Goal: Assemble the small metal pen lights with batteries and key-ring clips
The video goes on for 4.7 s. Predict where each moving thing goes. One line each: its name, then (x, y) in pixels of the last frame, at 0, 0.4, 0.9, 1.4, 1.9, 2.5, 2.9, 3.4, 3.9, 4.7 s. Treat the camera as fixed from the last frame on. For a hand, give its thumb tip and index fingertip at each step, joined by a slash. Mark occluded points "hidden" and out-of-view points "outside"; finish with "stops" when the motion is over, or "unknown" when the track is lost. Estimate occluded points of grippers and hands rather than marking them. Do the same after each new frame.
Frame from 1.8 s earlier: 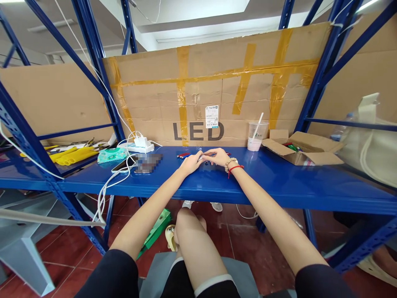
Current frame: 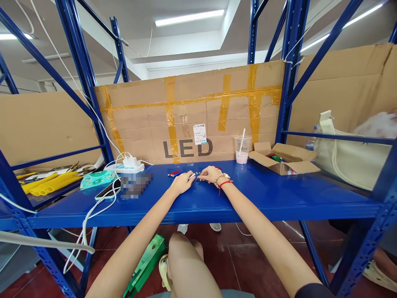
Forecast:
right hand: (196, 177)/(201, 180) (197, 175)/(201, 178) (197, 183)/(199, 180) (198, 186)/(197, 180) (198, 186)/(197, 181) (197, 185)/(199, 182) (198, 185)/(200, 181) (197, 184)/(201, 181) (198, 178)/(199, 179) (199, 178)/(197, 176)

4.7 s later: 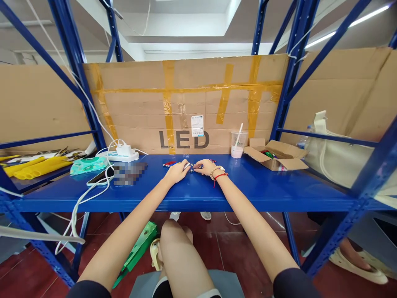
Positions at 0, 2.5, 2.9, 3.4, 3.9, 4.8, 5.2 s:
silver pen light barrel: (187, 166) (180, 171) (180, 171) (180, 171) (180, 171) (180, 163) (178, 162)
right hand: (194, 169)/(192, 168) (176, 164)/(178, 159) (175, 164)/(177, 159) (175, 166)/(176, 162) (173, 162)/(171, 159) (196, 166)/(195, 166) (195, 170)/(195, 171)

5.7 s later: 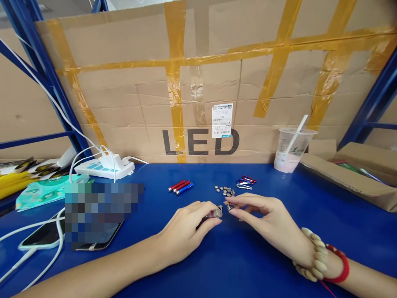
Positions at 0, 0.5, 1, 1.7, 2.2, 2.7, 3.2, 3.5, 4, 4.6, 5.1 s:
silver pen light barrel: (213, 214) (212, 220) (213, 220) (220, 220) (224, 231) (226, 237) (224, 231) (221, 223) (218, 220) (220, 231) (221, 232)
small metal end cap with ring: (230, 207) (225, 213) (224, 216) (225, 220) (230, 232) (230, 240) (228, 233) (226, 224) (224, 223) (227, 235) (228, 234)
left hand: (217, 216)/(217, 220) (220, 224)/(218, 227) (220, 223)/(217, 226) (221, 223)/(221, 227) (225, 236)/(226, 236) (224, 243)/(223, 242) (225, 235)/(225, 231) (222, 228)/(227, 222) (219, 222)/(225, 221) (222, 237)/(222, 233) (223, 237)/(221, 235)
right hand: (230, 209)/(223, 201) (230, 213)/(224, 214) (230, 215)/(223, 214) (227, 219)/(224, 220) (226, 231)/(232, 232) (228, 237)/(232, 251) (220, 239)/(237, 257) (219, 231)/(231, 247) (235, 228)/(227, 225) (232, 231)/(231, 233) (227, 229)/(229, 235)

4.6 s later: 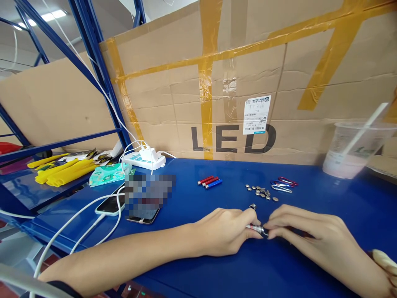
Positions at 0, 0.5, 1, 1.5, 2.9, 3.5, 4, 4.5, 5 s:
silver pen light barrel: (256, 228) (256, 230) (252, 219) (246, 214) (250, 214) (253, 221) (255, 222) (254, 218) (234, 201)
small metal end cap with ring: (265, 233) (265, 233) (261, 222) (255, 214) (260, 215) (264, 223) (266, 223) (263, 220) (243, 201)
left hand: (259, 235)/(258, 231) (260, 235)/(257, 233) (258, 228)/(258, 223) (253, 218)/(254, 213) (256, 217)/(254, 214) (261, 226)/(257, 221) (262, 228)/(261, 220) (259, 223)/(255, 219) (238, 202)/(238, 205)
right hand: (271, 231)/(268, 233) (265, 227)/(265, 234) (261, 222)/(261, 226) (252, 215)/(255, 218) (257, 214)/(261, 216) (260, 224)/(265, 228) (262, 223)/(268, 224) (259, 219)/(265, 224) (237, 201)/(244, 206)

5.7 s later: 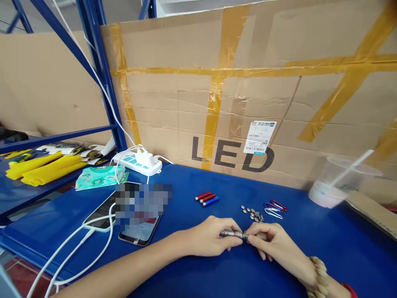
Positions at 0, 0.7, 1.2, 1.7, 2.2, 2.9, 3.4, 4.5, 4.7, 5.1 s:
silver pen light barrel: (232, 233) (232, 233) (224, 223) (229, 233) (228, 227) (226, 216) (219, 207) (226, 205) (227, 208) (227, 213)
small metal end cap with ring: (245, 238) (241, 235) (235, 224) (235, 236) (236, 228) (236, 216) (227, 204) (232, 206) (232, 208) (235, 212)
left hand: (241, 242)/(243, 241) (238, 233)/(237, 238) (231, 226)/(230, 230) (231, 235)/(230, 242) (232, 229)/(236, 230) (231, 219)/(235, 215) (226, 208)/(228, 203) (226, 209)/(231, 202) (227, 211)/(233, 206) (229, 214)/(235, 212)
right hand: (241, 238)/(242, 242) (238, 234)/(243, 240) (235, 224)/(237, 235) (231, 230)/(240, 249) (234, 223)/(239, 240) (240, 211)/(244, 229) (298, 193)/(273, 193) (304, 197)/(271, 189) (300, 194)/(267, 188) (291, 196)/(268, 191)

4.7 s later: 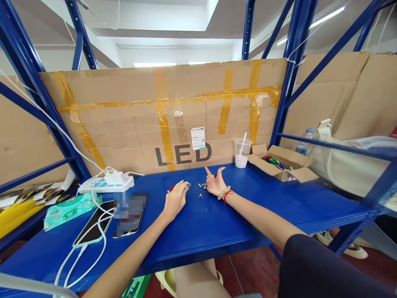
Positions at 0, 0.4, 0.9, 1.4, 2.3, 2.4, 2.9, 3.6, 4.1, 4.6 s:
silver pen light barrel: (186, 186) (186, 188) (188, 189) (185, 189) (194, 194) (194, 194) (193, 194) (194, 194) (195, 195) (196, 198)
left hand: (186, 187)/(190, 184) (187, 188)/(191, 186) (190, 189)/(193, 188) (187, 187)/(190, 187) (194, 195)/(195, 196) (194, 195)/(195, 196) (194, 194)/(197, 194) (194, 195)/(198, 196) (195, 196)/(198, 198) (195, 198)/(196, 202)
right hand: (221, 164)/(207, 167) (217, 167)/(206, 169) (204, 169)/(199, 176) (193, 184)/(192, 185) (196, 190)/(198, 191) (196, 191)/(198, 192) (196, 193)/(197, 191) (196, 193)/(197, 192) (196, 194)/(199, 195) (196, 195)/(201, 201)

